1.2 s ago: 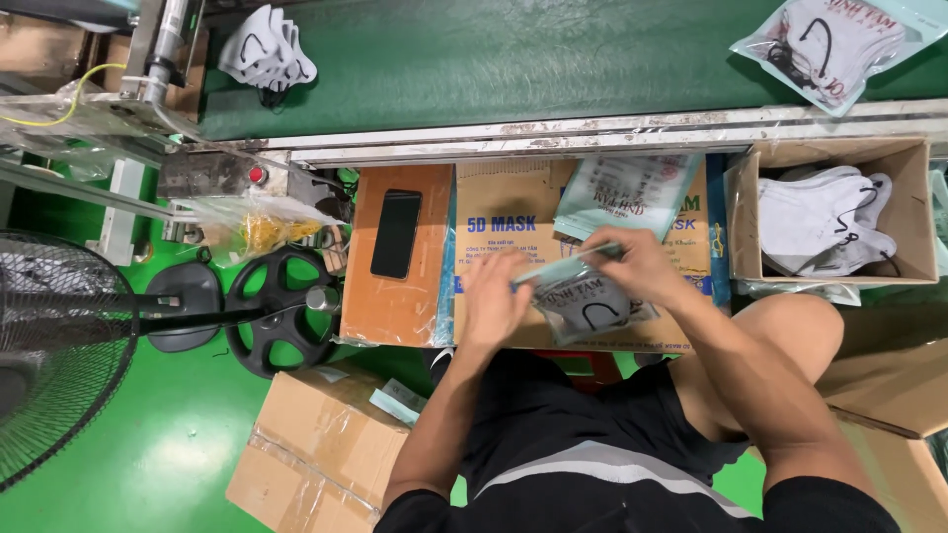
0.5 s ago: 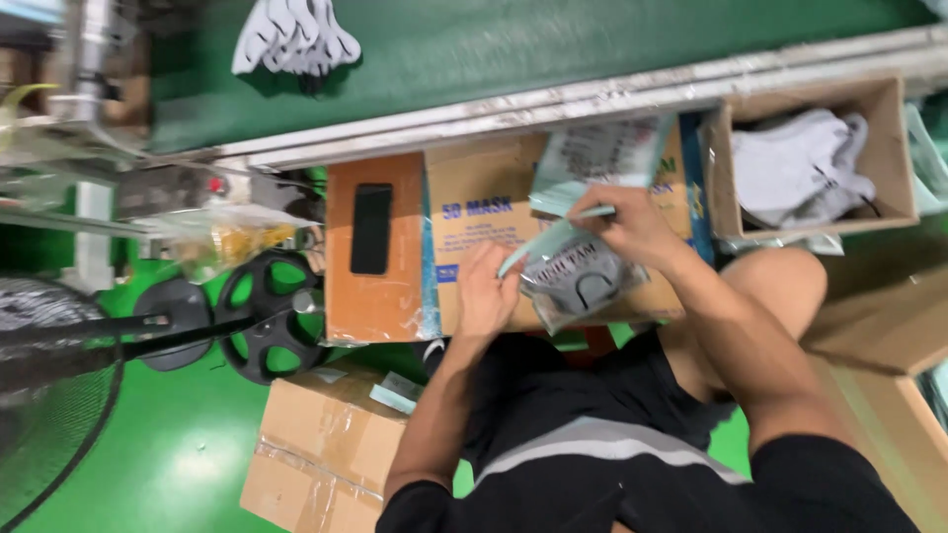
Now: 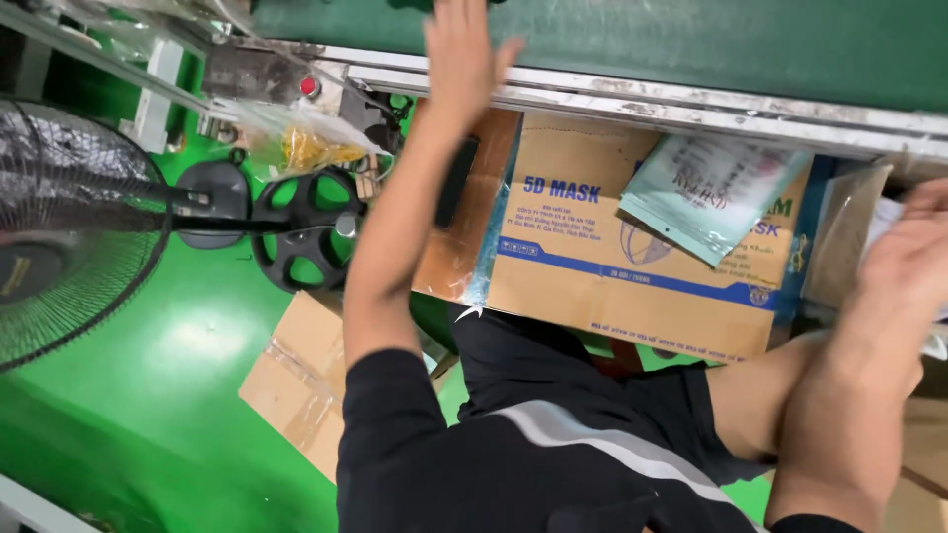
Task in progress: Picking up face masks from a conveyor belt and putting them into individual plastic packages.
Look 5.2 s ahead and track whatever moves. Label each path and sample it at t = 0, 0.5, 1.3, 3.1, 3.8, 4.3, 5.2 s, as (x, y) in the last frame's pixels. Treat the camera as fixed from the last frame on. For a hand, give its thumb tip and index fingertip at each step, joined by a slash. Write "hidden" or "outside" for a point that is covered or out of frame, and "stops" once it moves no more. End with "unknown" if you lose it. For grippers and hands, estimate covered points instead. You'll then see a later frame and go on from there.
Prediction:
stack of white face masks: hidden hidden (616, 249) (647, 366) (598, 240) (626, 232) (707, 131)
teal and clear plastic mask package: (711, 190) (711, 190) (711, 190) (771, 166) (636, 175) (639, 168) (698, 134)

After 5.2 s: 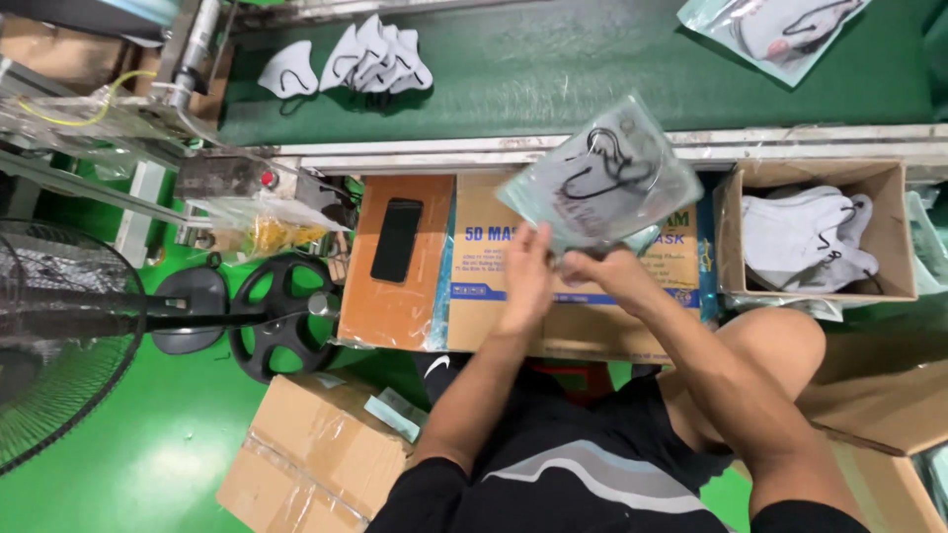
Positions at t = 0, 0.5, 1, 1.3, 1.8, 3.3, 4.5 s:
stack of white face masks: (604, 178) (604, 318) (599, 316) (594, 318) (595, 321) (587, 309) (590, 323)
teal and clear plastic mask package: (600, 181) (598, 303) (588, 306) (578, 311) (584, 311) (581, 297) (582, 312)
left hand: (544, 228)/(551, 229) (560, 285)/(571, 268) (555, 282)/(551, 266) (559, 282)/(556, 268) (560, 285)/(556, 267) (544, 284)/(538, 274) (555, 293)/(548, 291)
right hand: (578, 247)/(577, 233) (599, 262)/(598, 244) (589, 267)/(595, 262) (589, 265)/(592, 262) (586, 272)/(586, 269) (594, 266)/(594, 261) (578, 276)/(578, 269)

